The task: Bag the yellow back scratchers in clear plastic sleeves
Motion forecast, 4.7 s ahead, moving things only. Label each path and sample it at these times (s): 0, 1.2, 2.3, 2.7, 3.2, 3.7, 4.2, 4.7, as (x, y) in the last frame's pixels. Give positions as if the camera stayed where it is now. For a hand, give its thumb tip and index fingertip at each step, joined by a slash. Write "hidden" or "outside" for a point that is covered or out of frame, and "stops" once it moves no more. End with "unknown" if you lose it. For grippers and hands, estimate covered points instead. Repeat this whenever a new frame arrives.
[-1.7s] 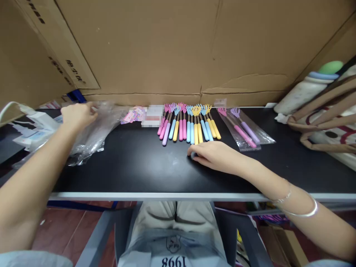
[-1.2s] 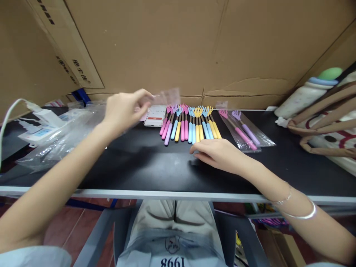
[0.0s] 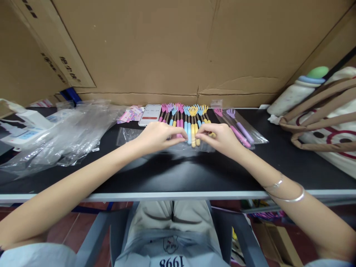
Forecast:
clear plastic sleeve: (166, 139) (187, 135) (203, 129) (199, 127) (179, 110) (163, 111) (176, 133) (178, 136)
left hand: (183, 138)/(183, 138) (156, 131)/(155, 132) (157, 125)/(158, 124) (156, 122)/(157, 122) (134, 101)/(134, 101) (141, 108)/(150, 103) (171, 146)/(172, 144) (174, 154)/(177, 152)
right hand: (195, 135)/(198, 140) (214, 127)/(218, 131) (224, 121)/(226, 124) (224, 120)/(226, 123) (228, 113)/(229, 112) (223, 123)/(219, 122) (218, 128)/(215, 127) (215, 131)/(214, 131)

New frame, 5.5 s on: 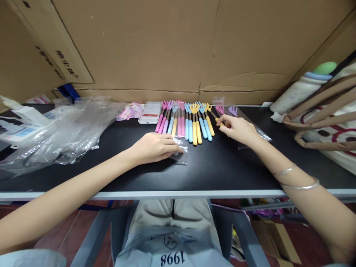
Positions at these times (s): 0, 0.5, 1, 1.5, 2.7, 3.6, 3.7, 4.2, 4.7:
clear plastic sleeve: (180, 135) (179, 135) (179, 134) (179, 135) (180, 131) (179, 124) (179, 124) (178, 122) (179, 121)
yellow back scratcher: (217, 119) (223, 116) (222, 105) (234, 89) (208, 176) (216, 176) (218, 176) (207, 182) (205, 185)
left hand: (176, 151)/(182, 150) (175, 151)/(180, 152) (176, 151)/(180, 152) (177, 149)/(179, 151) (174, 149)/(179, 151) (171, 142)/(176, 141) (170, 140)/(175, 140) (172, 134)/(175, 134) (172, 139)/(184, 136)
right hand: (222, 128)/(219, 126) (227, 126)/(227, 122) (229, 114)/(231, 112) (231, 110)/(228, 102) (222, 183)/(213, 176) (226, 175)/(211, 169) (227, 174)/(213, 169) (213, 179)/(203, 174) (214, 183)/(208, 189)

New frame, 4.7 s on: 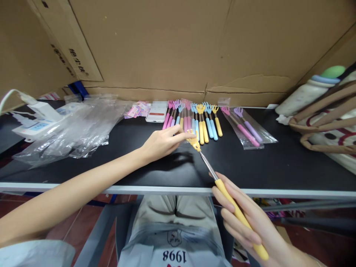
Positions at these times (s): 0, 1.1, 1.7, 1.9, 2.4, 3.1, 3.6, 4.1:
clear plastic sleeve: (188, 120) (175, 112) (174, 122) (175, 122) (175, 116) (176, 120) (172, 117) (174, 119)
yellow back scratcher: (218, 182) (207, 174) (205, 174) (206, 172) (206, 170) (206, 171) (205, 166) (216, 176)
left hand: (181, 138)/(193, 136) (186, 144)/(194, 146) (186, 139)/(193, 141) (186, 141)/(193, 143) (187, 145)/(193, 147) (186, 138)/(195, 141) (186, 139)/(192, 142) (180, 122)/(190, 121)
right hand: (224, 180)/(217, 186) (209, 170)/(212, 184) (207, 171)/(204, 176) (209, 171)/(211, 181) (208, 166)/(214, 182) (206, 168)/(201, 169) (207, 162)/(200, 161) (218, 173)/(209, 171)

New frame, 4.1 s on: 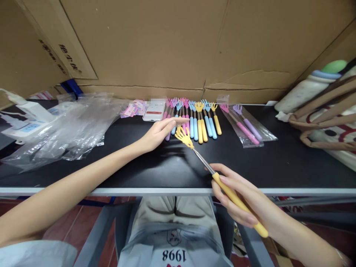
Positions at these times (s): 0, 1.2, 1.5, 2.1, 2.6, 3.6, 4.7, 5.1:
clear plastic sleeve: (171, 117) (176, 112) (175, 114) (175, 112) (177, 104) (158, 120) (156, 123) (146, 113)
yellow back scratcher: (215, 176) (206, 155) (195, 140) (195, 132) (195, 129) (181, 122) (207, 121) (224, 113)
left hand: (177, 121)/(188, 120) (187, 144)/(199, 140) (185, 141)/(200, 134) (191, 136)/(204, 126) (188, 134)/(197, 124) (173, 123)/(175, 119) (173, 129)/(174, 120) (168, 119)/(164, 111)
right hand: (216, 173)/(208, 171) (205, 153)/(201, 151) (195, 136)/(191, 137) (192, 126)/(190, 132) (193, 126)/(191, 130) (204, 123)/(200, 122) (215, 122)/(211, 123) (231, 114)/(227, 115)

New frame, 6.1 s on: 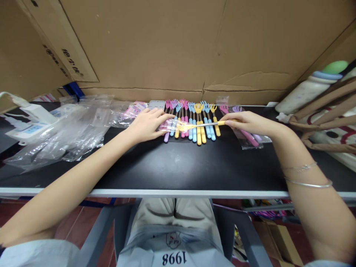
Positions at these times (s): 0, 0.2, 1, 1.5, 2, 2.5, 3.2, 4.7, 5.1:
clear plastic sleeve: (140, 121) (140, 123) (142, 127) (147, 128) (143, 129) (142, 130) (150, 132) (157, 137) (156, 137)
yellow back scratcher: (214, 124) (214, 122) (216, 119) (212, 121) (214, 119) (214, 117) (204, 123) (188, 134) (186, 135)
left hand: (168, 129)/(172, 117) (172, 132)/(175, 117) (168, 121)/(171, 117) (170, 123)/(169, 123) (168, 120)/(164, 122) (166, 120)/(164, 118) (174, 125)/(175, 123) (160, 95)/(163, 98) (147, 104)/(148, 104)
right hand: (223, 123)/(220, 125) (223, 122)/(220, 124) (224, 120)/(220, 120) (218, 121)/(215, 121) (221, 120)/(221, 118) (221, 118)/(221, 117) (210, 125)/(210, 123) (202, 133)/(195, 132) (201, 134)/(194, 133)

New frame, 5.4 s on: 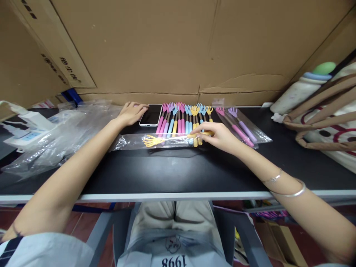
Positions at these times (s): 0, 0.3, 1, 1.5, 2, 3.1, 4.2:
clear plastic sleeve: (153, 141) (153, 139) (157, 133) (158, 133) (159, 135) (168, 132) (177, 127)
yellow back scratcher: (184, 137) (183, 135) (178, 132) (170, 132) (163, 134) (172, 131) (180, 125)
left hand: (145, 108)/(148, 107) (150, 100)/(155, 100) (171, 136)/(173, 128) (168, 134)/(170, 127) (171, 136)/(172, 129) (170, 134)/(170, 136) (174, 132)/(170, 129)
right hand: (198, 135)/(192, 135) (200, 133)/(193, 133) (199, 133)/(196, 131) (205, 133)/(201, 130) (201, 137)/(199, 135) (208, 118)/(206, 120) (216, 107)/(206, 114)

